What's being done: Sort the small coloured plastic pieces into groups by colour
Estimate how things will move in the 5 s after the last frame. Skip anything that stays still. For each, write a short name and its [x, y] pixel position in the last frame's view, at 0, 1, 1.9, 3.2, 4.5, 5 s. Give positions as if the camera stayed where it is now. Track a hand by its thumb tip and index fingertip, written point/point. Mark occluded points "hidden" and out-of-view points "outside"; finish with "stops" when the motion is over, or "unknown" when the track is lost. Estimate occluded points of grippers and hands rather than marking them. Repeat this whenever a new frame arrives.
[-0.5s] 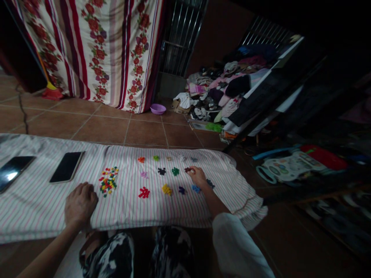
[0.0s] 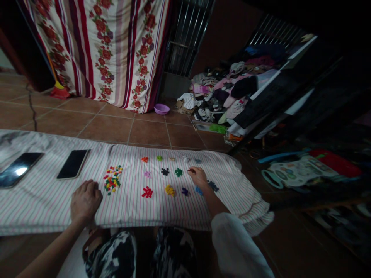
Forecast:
right hand: [189, 172]/[188, 170] [159, 160]/[156, 157] [161, 158]/[158, 156] [179, 158]/[177, 155] [189, 161]/[188, 160] unknown

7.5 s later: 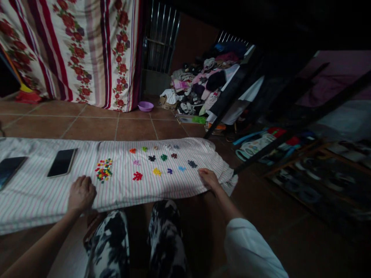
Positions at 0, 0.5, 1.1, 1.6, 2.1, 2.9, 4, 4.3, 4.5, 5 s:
right hand: [201, 173]/[198, 172] [177, 179]/[173, 177] [156, 176]/[156, 169] [153, 173]/[153, 167] [152, 175]/[150, 171] [169, 170]/[165, 166] [166, 172]/[162, 168] [174, 170]/[170, 168] [181, 169]/[181, 167] [176, 169]/[174, 167]

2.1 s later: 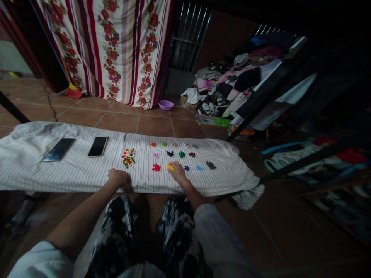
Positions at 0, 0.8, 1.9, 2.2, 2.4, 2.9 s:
right hand: [169, 169]/[168, 166] [187, 167]/[182, 163] [183, 169]/[180, 165] [191, 168]/[188, 166] [199, 169]/[199, 167] [194, 168]/[192, 166]

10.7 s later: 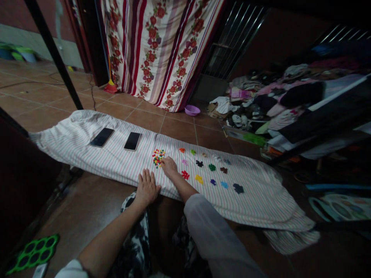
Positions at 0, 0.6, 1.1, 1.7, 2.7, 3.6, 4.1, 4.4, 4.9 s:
small red plastic piece: hidden [160, 160] [177, 167] [185, 174] hidden hidden hidden hidden hidden
left hand: [159, 185]/[152, 173] [160, 185]/[153, 173] [159, 186]/[152, 173] [159, 187]/[152, 173] [158, 188]/[152, 173] [157, 187]/[152, 174] [158, 177]/[152, 169] [153, 168]/[149, 161] [151, 163]/[148, 156]
right hand: [162, 163]/[160, 163] [162, 162]/[160, 161] [178, 170]/[175, 167] [186, 176]/[184, 174] [189, 184]/[185, 178] [191, 183]/[189, 176] stops

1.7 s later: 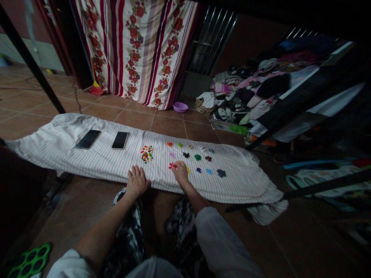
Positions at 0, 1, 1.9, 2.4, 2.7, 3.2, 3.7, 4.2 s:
left hand: [148, 180]/[141, 168] [148, 181]/[141, 168] [147, 180]/[141, 169] [147, 171]/[141, 164] [142, 163]/[137, 157] [139, 159]/[136, 153] [136, 161]/[137, 155] [136, 160]/[137, 155]
right hand: [173, 167]/[172, 166] [177, 174]/[173, 169] [179, 173]/[177, 167] [179, 174]/[176, 168] [180, 174]/[176, 169] [180, 172]/[177, 169] [155, 161]/[151, 160] [147, 160]/[143, 159]

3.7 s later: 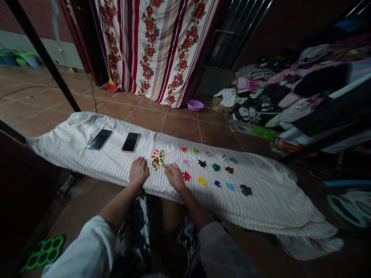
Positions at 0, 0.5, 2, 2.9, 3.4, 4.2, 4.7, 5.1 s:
right hand: [166, 169]/[162, 167] [157, 167]/[154, 165] [182, 172]/[179, 169] [184, 175]/[180, 173] [169, 166]/[165, 164] [158, 162]/[156, 162] stops

